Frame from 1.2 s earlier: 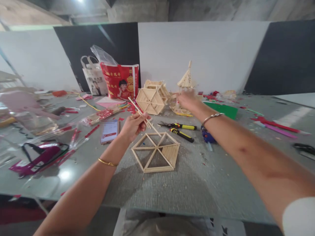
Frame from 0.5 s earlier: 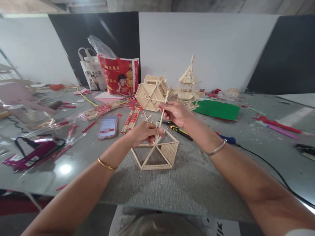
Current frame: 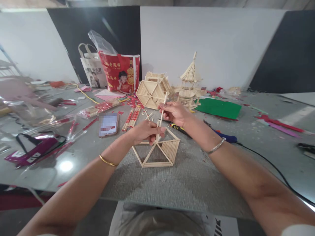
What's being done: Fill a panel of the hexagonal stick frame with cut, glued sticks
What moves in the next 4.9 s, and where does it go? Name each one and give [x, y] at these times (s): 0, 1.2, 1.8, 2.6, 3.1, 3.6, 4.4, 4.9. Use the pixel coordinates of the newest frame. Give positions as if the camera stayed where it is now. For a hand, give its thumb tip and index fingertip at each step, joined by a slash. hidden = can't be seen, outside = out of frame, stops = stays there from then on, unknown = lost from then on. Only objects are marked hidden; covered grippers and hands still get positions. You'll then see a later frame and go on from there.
long wooden stick: [162, 117] [158, 116] [162, 113] [156, 117] [156, 117] [134, 98] [141, 109] [131, 99]
short wooden stick: [157, 131] [154, 132] [155, 131] [151, 132] [151, 133] hidden hidden hidden
left hand: [168, 129]/[163, 137] [166, 129]/[157, 134] [163, 126]/[160, 131] [158, 129]/[155, 133] [159, 130]/[154, 134] [140, 118]/[138, 124] [143, 122]/[142, 127] [142, 117]/[140, 122]
right hand: [158, 104]/[160, 109] [153, 122]/[153, 122] [156, 119]/[158, 119] [150, 122]/[152, 121] [150, 122]/[152, 121] [151, 120]/[153, 120] [152, 122]/[152, 124] [165, 107]/[166, 110]

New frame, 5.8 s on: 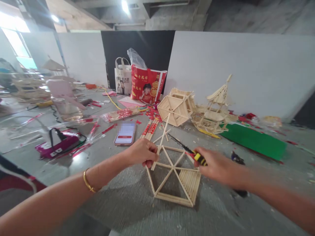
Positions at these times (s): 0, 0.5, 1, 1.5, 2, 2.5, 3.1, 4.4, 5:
yellow and black snips: [195, 156] [194, 166] [194, 167] [194, 167] [194, 167] [194, 168] [194, 168] hidden [194, 169]
long wooden stick: [162, 140] [165, 142] [164, 145] stops
short wooden stick: [156, 157] [159, 160] [158, 161] [157, 162] stops
left hand: [161, 159]/[154, 162] [164, 161]/[157, 164] [162, 162]/[156, 165] [162, 164]/[156, 165] stops
right hand: [197, 165]/[192, 158] [197, 177]/[189, 172] [191, 174]/[190, 172] [193, 175]/[191, 174] [192, 175]/[189, 172] [191, 175]/[192, 176] [194, 176]/[191, 174] unknown

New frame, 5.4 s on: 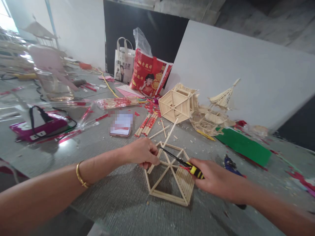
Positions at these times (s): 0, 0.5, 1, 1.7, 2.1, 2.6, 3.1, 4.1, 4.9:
yellow and black snips: [191, 168] [190, 162] [194, 155] [190, 146] [186, 138] [184, 134] [200, 142] stops
long wooden stick: [164, 145] [165, 139] [167, 133] [164, 127] [159, 121] [172, 112] [169, 128] [161, 142] [154, 136]
short wooden stick: [155, 161] [156, 155] [160, 141] [155, 134] [151, 129] [152, 128] [158, 129] [165, 136] [187, 152]
left hand: [159, 164]/[153, 165] [160, 155]/[154, 159] [159, 146]/[155, 154] [159, 138]/[158, 146] [158, 132]/[155, 138] [154, 131]/[153, 137] [162, 130]/[155, 139] [167, 135]/[161, 144] [155, 141]/[150, 141]
right hand: [188, 175]/[187, 174] [187, 171]/[187, 169] [194, 163]/[189, 160] [192, 159]/[186, 156] [186, 145]/[182, 142] [181, 136]/[186, 134] [169, 126]/[166, 132] [162, 125]/[162, 135] [197, 142]/[193, 150]

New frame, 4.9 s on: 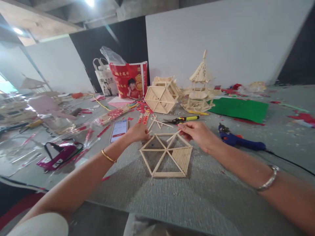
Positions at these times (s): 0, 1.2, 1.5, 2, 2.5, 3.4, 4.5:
short wooden stick: [174, 136] [171, 168] [170, 169] [170, 169] [172, 169] [170, 171] [171, 143]
left hand: [150, 137]/[146, 138] [170, 170]/[173, 173] [169, 171]/[171, 174] [167, 172]/[172, 175] [168, 171]/[170, 175] [167, 169]/[168, 175] [171, 151]/[169, 154]
right hand: [176, 124]/[179, 132] [193, 144]/[192, 153] [193, 145]/[192, 154] [192, 148]/[194, 157] [185, 178]/[179, 173] [185, 178]/[181, 177] [191, 128]/[190, 122]

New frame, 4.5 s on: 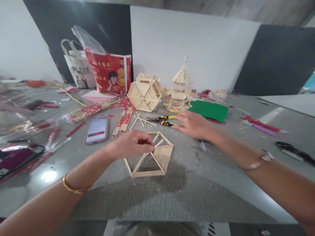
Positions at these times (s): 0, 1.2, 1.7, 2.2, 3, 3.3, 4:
yellow and black snips: [164, 120] [180, 137] [178, 141] [175, 146] [176, 143] [176, 144] [175, 147]
short wooden stick: [154, 142] [149, 131] [153, 138] [152, 134] [150, 138] stops
left hand: [155, 150]/[152, 153] [149, 136]/[148, 138] [153, 141]/[151, 143] [150, 141]/[150, 141] [151, 141]/[146, 144] [150, 140]/[147, 144] [152, 139]/[151, 143]
right hand: [172, 127]/[172, 122] [184, 146]/[182, 131] [183, 149]/[180, 137] [183, 154]/[179, 145] [180, 153]/[177, 139] [179, 155]/[176, 142] [178, 159]/[175, 151]

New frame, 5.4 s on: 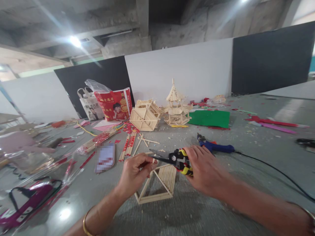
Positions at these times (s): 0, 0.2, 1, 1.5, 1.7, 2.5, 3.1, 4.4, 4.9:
yellow and black snips: [179, 160] [180, 159] [179, 162] [180, 160] [180, 158] [178, 162] [184, 156] [185, 158] [185, 158]
short wooden stick: [154, 161] [154, 163] [149, 159] [151, 159] [149, 157] [150, 159] [151, 158] [163, 193] [163, 193]
left hand: [155, 164]/[155, 166] [156, 165]/[156, 168] [149, 157]/[148, 163] [150, 159]/[149, 166] [148, 157]/[146, 164] [150, 159]/[148, 166] [152, 162]/[148, 165] [158, 193]/[162, 199] [160, 191]/[161, 196]
right hand: [187, 167]/[182, 154] [190, 165]/[185, 155] [187, 171]/[183, 160] [192, 166]/[186, 157] [189, 166]/[186, 157] [186, 169]/[183, 159] [188, 165]/[187, 156] stops

